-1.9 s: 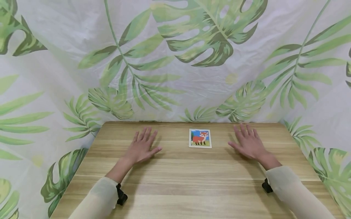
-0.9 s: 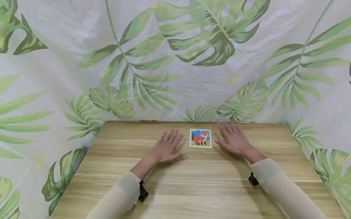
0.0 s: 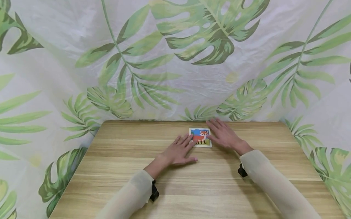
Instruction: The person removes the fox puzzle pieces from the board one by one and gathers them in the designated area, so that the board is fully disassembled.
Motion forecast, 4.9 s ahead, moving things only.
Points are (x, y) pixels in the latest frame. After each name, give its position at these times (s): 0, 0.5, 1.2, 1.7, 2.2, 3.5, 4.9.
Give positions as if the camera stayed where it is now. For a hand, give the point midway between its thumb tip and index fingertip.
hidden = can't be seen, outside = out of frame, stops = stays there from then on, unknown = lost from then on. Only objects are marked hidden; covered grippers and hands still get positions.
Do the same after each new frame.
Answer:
right hand: (200, 128) (196, 128) (193, 127) (191, 128) (190, 129) stops

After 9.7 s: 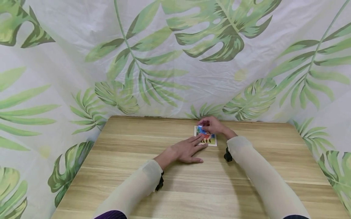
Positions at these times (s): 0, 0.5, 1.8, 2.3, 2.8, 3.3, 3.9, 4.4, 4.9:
blue corner puzzle piece with cloud: (200, 129) (204, 127) (227, 132) (233, 133) (233, 134) (233, 134) (233, 136) (233, 136) hidden
right hand: (193, 127) (197, 125) (219, 129) (226, 132) (225, 132) (225, 133) (217, 127) (206, 128) (200, 129)

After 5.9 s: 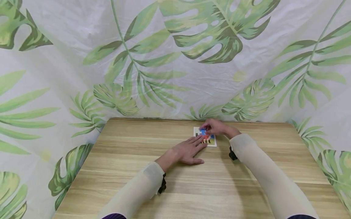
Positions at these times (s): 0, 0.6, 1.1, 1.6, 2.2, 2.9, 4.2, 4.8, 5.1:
blue sky edge puzzle piece: (203, 131) (203, 131) (203, 131) (203, 130) (204, 130) (204, 130) (218, 131) (231, 133) (238, 134)
right hand: (196, 131) (196, 131) (196, 131) (196, 131) (196, 130) (197, 128) (210, 130) (224, 132) (230, 133)

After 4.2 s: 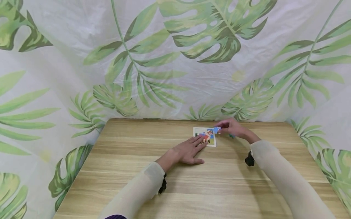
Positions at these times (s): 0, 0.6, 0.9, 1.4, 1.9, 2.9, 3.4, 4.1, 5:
blue sky edge puzzle piece: (217, 130) (231, 132) (237, 133) (242, 134) stops
right hand: (210, 129) (223, 130) (229, 131) (234, 133) (234, 134) (234, 134) (231, 132) (213, 130) (202, 131)

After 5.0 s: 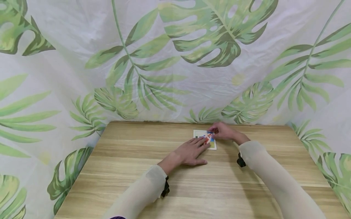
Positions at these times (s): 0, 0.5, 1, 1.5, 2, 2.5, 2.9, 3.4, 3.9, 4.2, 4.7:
corner puzzle piece with fox head: (210, 134) (210, 135) (210, 135) (210, 135) (210, 134) (210, 134) (209, 134) (212, 131) (221, 132) (227, 132) (240, 133)
right hand: (202, 134) (203, 135) (203, 135) (203, 135) (203, 134) (203, 133) (202, 133) (204, 130) (212, 130) (219, 130) (232, 131)

